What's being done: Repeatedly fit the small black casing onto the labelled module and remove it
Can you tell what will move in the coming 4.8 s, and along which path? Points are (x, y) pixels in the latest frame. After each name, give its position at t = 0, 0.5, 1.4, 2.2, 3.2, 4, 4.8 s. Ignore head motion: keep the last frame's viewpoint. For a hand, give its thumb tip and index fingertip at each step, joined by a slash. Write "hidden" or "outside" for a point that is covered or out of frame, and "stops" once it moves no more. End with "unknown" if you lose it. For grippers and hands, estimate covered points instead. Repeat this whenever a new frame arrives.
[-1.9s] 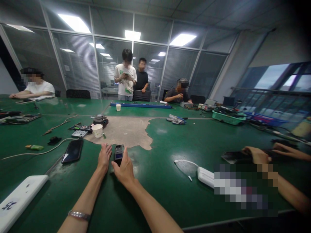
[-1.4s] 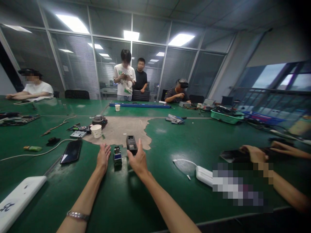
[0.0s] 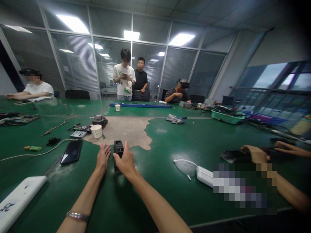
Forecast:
small black casing: (119, 149) (118, 154) (135, 144) (139, 152) (118, 153) (124, 144) (139, 153)
right hand: (116, 154)/(128, 140) (115, 163)/(127, 147) (133, 151)/(144, 139) (137, 157)/(147, 145) (116, 164)/(127, 147) (123, 152)/(134, 138) (137, 160)/(149, 147)

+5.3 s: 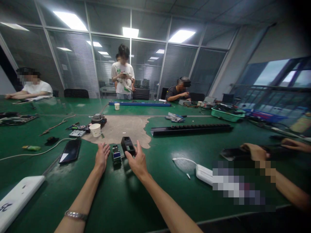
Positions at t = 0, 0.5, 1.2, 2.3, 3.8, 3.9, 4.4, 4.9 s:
small black casing: (128, 146) (116, 149) (116, 152) (140, 151) (115, 152) (115, 148) (137, 150) (136, 150)
right hand: (128, 153)/(138, 140) (114, 155)/(126, 141) (112, 160)/(124, 145) (138, 157)/(150, 145) (112, 159)/(124, 144) (113, 155)/(126, 141) (135, 155)/(146, 144) (134, 155)/(144, 143)

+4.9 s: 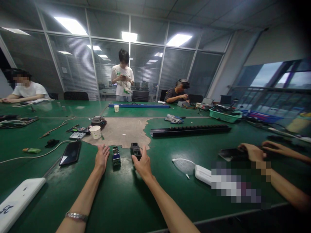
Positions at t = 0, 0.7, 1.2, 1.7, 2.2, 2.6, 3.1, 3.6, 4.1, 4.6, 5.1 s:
small black casing: (136, 151) (115, 153) (115, 153) (136, 149) (138, 152) (119, 147) (115, 154) (115, 151) (137, 150) (137, 152) (117, 148)
right hand: (134, 155)/(144, 144) (112, 159)/(124, 144) (113, 160)/(125, 145) (134, 155)/(146, 143) (136, 158)/(146, 147) (117, 153)/(130, 139) (113, 162)/(124, 147) (113, 157)/(125, 143) (136, 154)/(145, 143) (136, 157)/(146, 145) (115, 154)/(127, 140)

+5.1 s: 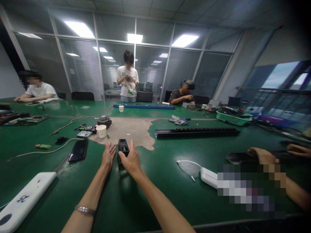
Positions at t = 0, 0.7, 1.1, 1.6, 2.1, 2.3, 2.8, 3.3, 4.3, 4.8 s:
small black casing: (123, 148) (121, 152) (124, 145) (141, 149) (141, 152) (141, 150) (122, 149) (122, 151) (121, 150) (141, 150)
right hand: (121, 153)/(132, 140) (118, 161)/(129, 147) (122, 151)/(135, 139) (140, 155)/(151, 144) (139, 158)/(149, 147) (139, 156)/(149, 145) (119, 155)/(132, 142) (118, 162)/(130, 147) (119, 156)/(131, 143) (140, 155)/(151, 144)

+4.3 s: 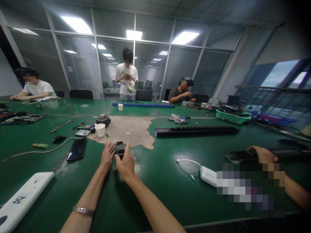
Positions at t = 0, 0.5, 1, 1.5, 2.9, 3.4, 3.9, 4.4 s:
small black casing: (121, 150) (140, 149) (141, 151) (123, 147) (131, 143) (140, 152) (138, 147) (120, 148)
right hand: (118, 155)/(131, 142) (139, 154)/(151, 143) (140, 157)/(150, 146) (121, 151)/(133, 138) (129, 149)/(140, 137) (138, 158)/(147, 146) (136, 152)/(146, 141) (117, 152)/(128, 139)

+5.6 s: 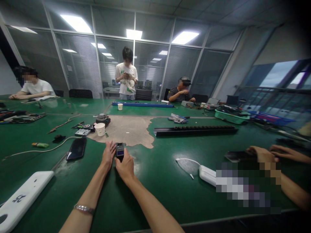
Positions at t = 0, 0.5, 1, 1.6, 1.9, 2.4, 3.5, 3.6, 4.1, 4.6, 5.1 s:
small black casing: (120, 151) (138, 147) (141, 151) (126, 145) (122, 147) (121, 149) (125, 141) (132, 140) (141, 150) (139, 149) (122, 145)
right hand: (117, 159)/(124, 148) (137, 152)/(143, 142) (139, 157)/(149, 147) (124, 150)/(134, 139) (118, 151)/(129, 139) (117, 155)/(125, 147) (122, 147)/(131, 138) (129, 146)/(137, 137) (139, 157)/(146, 148) (137, 154)/(145, 144) (119, 150)/(125, 145)

